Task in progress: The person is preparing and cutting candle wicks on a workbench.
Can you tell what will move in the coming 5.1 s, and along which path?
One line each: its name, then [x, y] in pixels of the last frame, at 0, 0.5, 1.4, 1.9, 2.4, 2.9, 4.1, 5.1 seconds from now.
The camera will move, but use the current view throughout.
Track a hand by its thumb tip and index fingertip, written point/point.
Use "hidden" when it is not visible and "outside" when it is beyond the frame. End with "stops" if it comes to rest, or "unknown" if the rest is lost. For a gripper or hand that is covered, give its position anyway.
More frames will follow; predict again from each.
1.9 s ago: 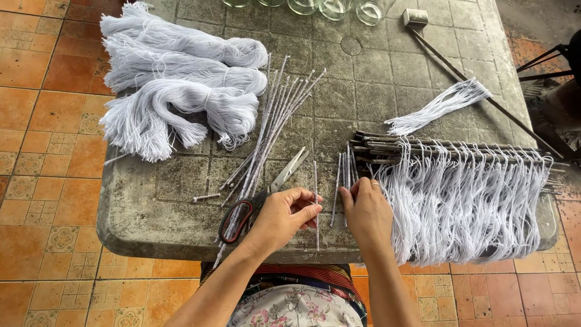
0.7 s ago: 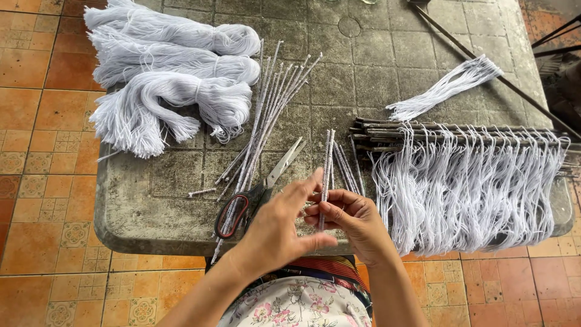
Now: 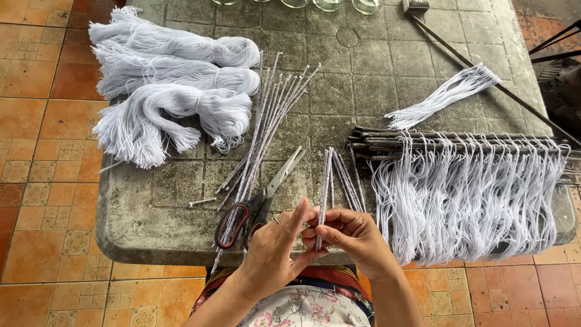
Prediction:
red and black scissors: [262, 198] [262, 198] [262, 198] [262, 198] [262, 198] [262, 198] [266, 185] [208, 230]
short waxed wick: [322, 198] [321, 198] [305, 200] [301, 194] [302, 193] [303, 194] hidden hidden
short waxed wick: [326, 198] [325, 198] [344, 186] [324, 200] [325, 201] [329, 194] [367, 178] [232, 239]
left hand: [323, 253]/[305, 201] [324, 256]/[307, 192] [312, 212]/[309, 200] [304, 193]/[313, 187] [306, 191]/[310, 186] [309, 190]/[308, 184] [273, 194]/[270, 162] [221, 190]/[225, 191]
right hand: [320, 232]/[313, 222] [318, 231]/[312, 218] [339, 218]/[333, 215] [312, 234]/[312, 236] [311, 235]/[307, 237] [322, 225]/[313, 212] [361, 203]/[362, 204] [245, 266]/[250, 274]

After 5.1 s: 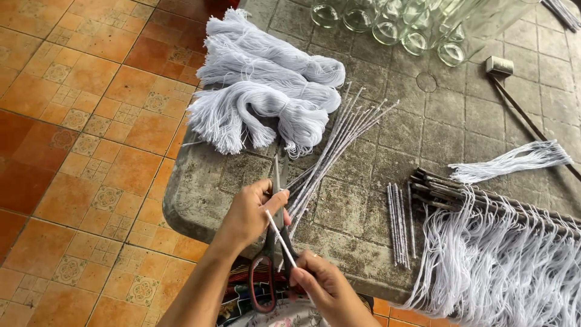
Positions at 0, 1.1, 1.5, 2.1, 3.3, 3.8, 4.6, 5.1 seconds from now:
red and black scissors: [275, 232] [235, 191] stops
short waxed wick: [284, 245] [353, 232] [349, 220] [348, 215] [348, 198] [346, 193] [310, 183] [332, 178]
bunch of long waxed wicks: [329, 159] [329, 159] [321, 176] [323, 165] [326, 168] [326, 166] [331, 167] [335, 170]
left hand: [287, 197]/[288, 199] [241, 199]/[237, 175] [311, 201]/[314, 196] [317, 164]/[318, 157] [295, 200]/[298, 164] [295, 195]/[299, 171] [301, 177]/[303, 179] [296, 168]/[306, 174]
right hand: [292, 275]/[295, 284] [352, 247]/[337, 253] [346, 232]/[336, 242] [345, 227]/[331, 224] [344, 208]/[335, 216] [343, 205]/[334, 214] [311, 205]/[313, 212] [326, 194]/[317, 201]

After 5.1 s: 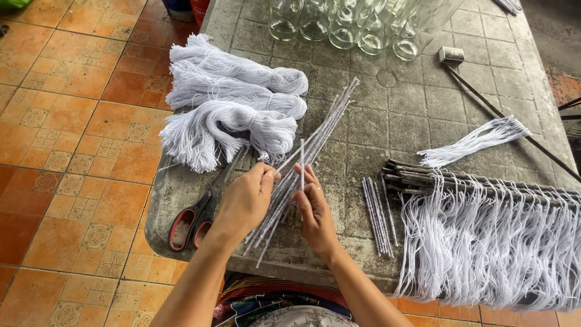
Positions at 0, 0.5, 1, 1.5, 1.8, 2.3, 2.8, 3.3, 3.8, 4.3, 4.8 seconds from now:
short waxed wick: [302, 177] [335, 177] [340, 205] [351, 210] [348, 210] [345, 219] [333, 250] [333, 258] [333, 257] [337, 248] [372, 228]
bunch of long waxed wicks: [297, 168] [299, 156] stops
long waxed wick: hidden [311, 141] [345, 136] [355, 150] [351, 150] [347, 162] [315, 186] [291, 168] [290, 168] [289, 174] [342, 174]
left hand: [266, 171]/[278, 176] [307, 204]/[309, 202] [339, 218]/[334, 212] [357, 262]/[351, 209] [347, 261]/[346, 214] [344, 270]/[344, 219] [302, 196]/[312, 194] [304, 217]/[298, 228] [309, 219]/[302, 225] [319, 192]/[316, 197] [296, 176]/[306, 170]
right hand: [297, 193]/[291, 201] [330, 195]/[318, 193] [340, 225]/[326, 218] [350, 230]/[339, 218] [344, 235]/[335, 224] [341, 244]/[333, 232] [337, 279]/[326, 268] [342, 289]/[331, 274] [342, 286]/[331, 275] [338, 270]/[329, 260] [366, 247]/[358, 236]

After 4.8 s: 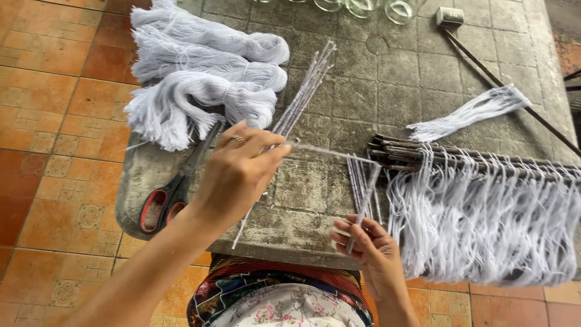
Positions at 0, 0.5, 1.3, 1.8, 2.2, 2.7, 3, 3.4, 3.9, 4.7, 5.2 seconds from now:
red and black scissors: [180, 183] [187, 186] [269, 248] [304, 220] [302, 219] [292, 204] [300, 185] stops
short waxed wick: [364, 209] [350, 198] [373, 185] [364, 203] [367, 200] [375, 196] [359, 193] [357, 192] [349, 196] [377, 233] [377, 232]
long waxed wick: [331, 153] [327, 137] [315, 148] [304, 172] [313, 163] [306, 132] stops
short waxed wick piece: hidden hidden hidden hidden hidden [378, 196] [362, 193] [360, 192] [353, 196] [336, 189] [334, 186]
left hand: [278, 157]/[288, 149] [177, 212]/[165, 180] [243, 291]/[277, 273] [293, 257]/[304, 246] [292, 250]/[296, 250] [301, 231]/[287, 213] [336, 230]/[330, 188] [348, 254]/[348, 206] [356, 248]/[347, 195] [332, 204]/[343, 197] [337, 206]/[347, 199]
right hand: [357, 229]/[349, 217] [337, 229]/[334, 212] [374, 211]/[368, 196] [382, 231]/[377, 211] [393, 223]/[386, 209] [374, 225]/[362, 215] [355, 221]/[344, 207] [348, 232]/[341, 218] [341, 239]/[331, 225] [384, 229]/[372, 223] [383, 228]/[371, 223]

